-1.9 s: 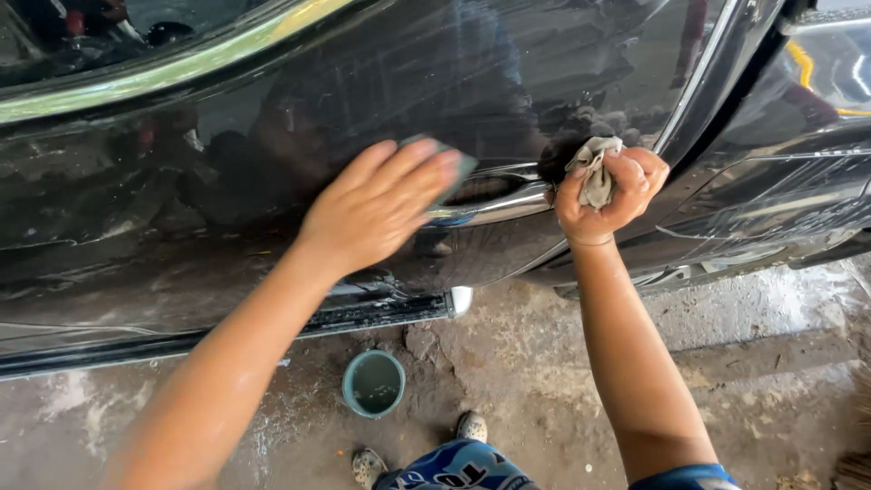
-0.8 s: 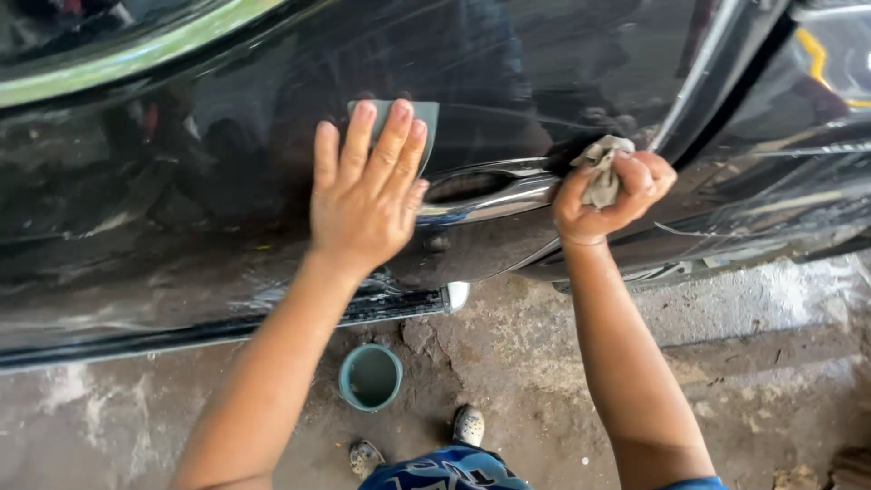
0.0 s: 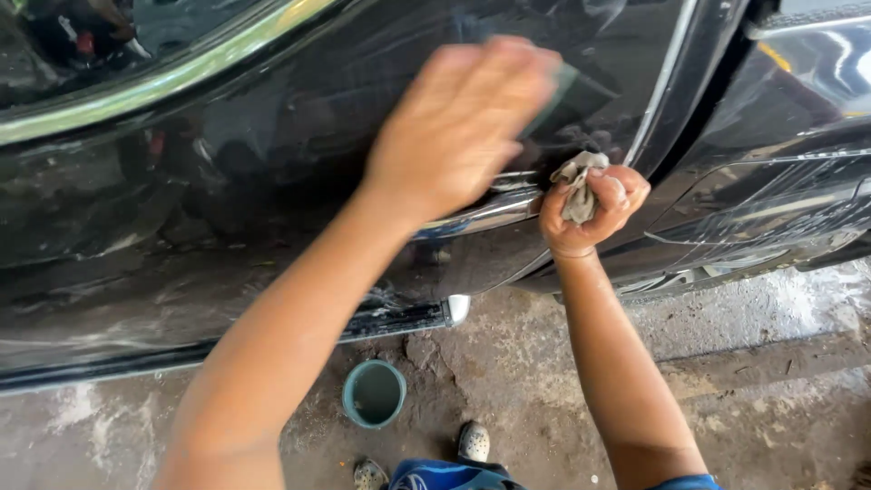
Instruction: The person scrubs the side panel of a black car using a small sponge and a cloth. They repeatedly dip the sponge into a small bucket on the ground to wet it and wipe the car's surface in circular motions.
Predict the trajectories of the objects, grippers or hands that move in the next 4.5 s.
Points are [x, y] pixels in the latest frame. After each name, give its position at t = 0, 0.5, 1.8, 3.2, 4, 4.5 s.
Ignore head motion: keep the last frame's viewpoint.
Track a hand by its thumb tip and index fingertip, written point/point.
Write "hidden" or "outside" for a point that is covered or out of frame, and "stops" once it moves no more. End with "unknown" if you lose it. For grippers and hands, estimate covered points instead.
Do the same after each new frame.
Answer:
flat grey-green sponge pad: [536, 87] [428, 33] [523, 110] [501, 154] [413, 159] [441, 146]
crumpled beige cloth: [578, 185] [582, 189] [567, 193] [424, 35] [607, 309] [541, 319]
left hand: [502, 150]/[530, 80] [452, 112]/[459, 25] [496, 163]/[510, 92] [489, 187]/[522, 136] [407, 193]/[434, 161] [437, 189]/[465, 149]
right hand: [567, 182]/[592, 180] [569, 184]/[595, 185] [553, 188]/[580, 191] outside [586, 298]/[599, 295] [523, 320]/[533, 309]

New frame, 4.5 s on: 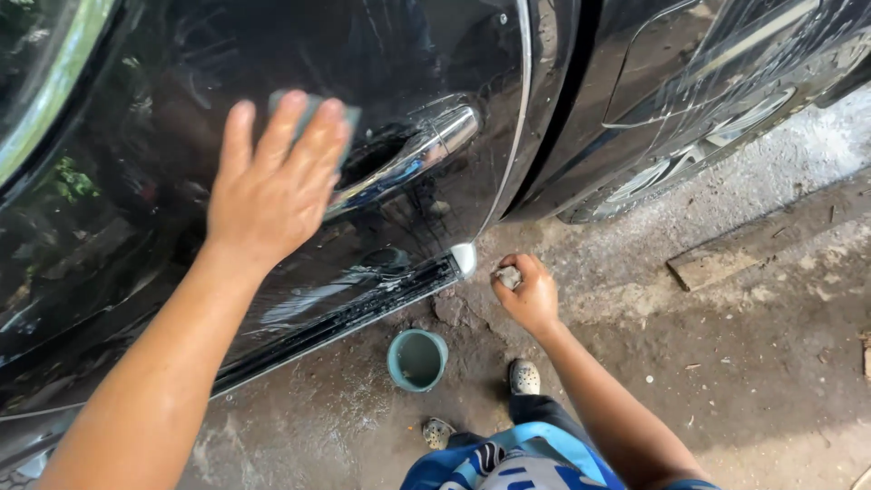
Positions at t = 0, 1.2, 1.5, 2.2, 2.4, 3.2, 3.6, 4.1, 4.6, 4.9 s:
flat grey-green sponge pad: [314, 128] [433, 357] [399, 375] [300, 116] [169, 241] [168, 223] [143, 203] [271, 125] [312, 80] [336, 53]
crumpled beige cloth: [508, 276] [418, 338] [367, 328] [79, 115] [63, 101] [51, 101] [66, 109] [27, 95] [42, 87] [57, 87]
left hand: [328, 173]/[341, 124] [430, 339]/[438, 341] [368, 345]/[369, 352] [99, 164]/[50, 160] [78, 152]/[31, 144] [61, 134]/[18, 127] [49, 129]/[24, 118] [55, 145]/[4, 140] [78, 134]/[29, 138] [92, 129]/[53, 134]
right hand: [490, 282]/[498, 268] [448, 362]/[450, 352] [418, 364]/[401, 341] [287, 155]/[298, 105] [167, 278]/[160, 217] [177, 268]/[152, 216] [157, 251]/[146, 189] [232, 160]/[258, 115] [306, 62]/[330, 21] [380, 26]/outside

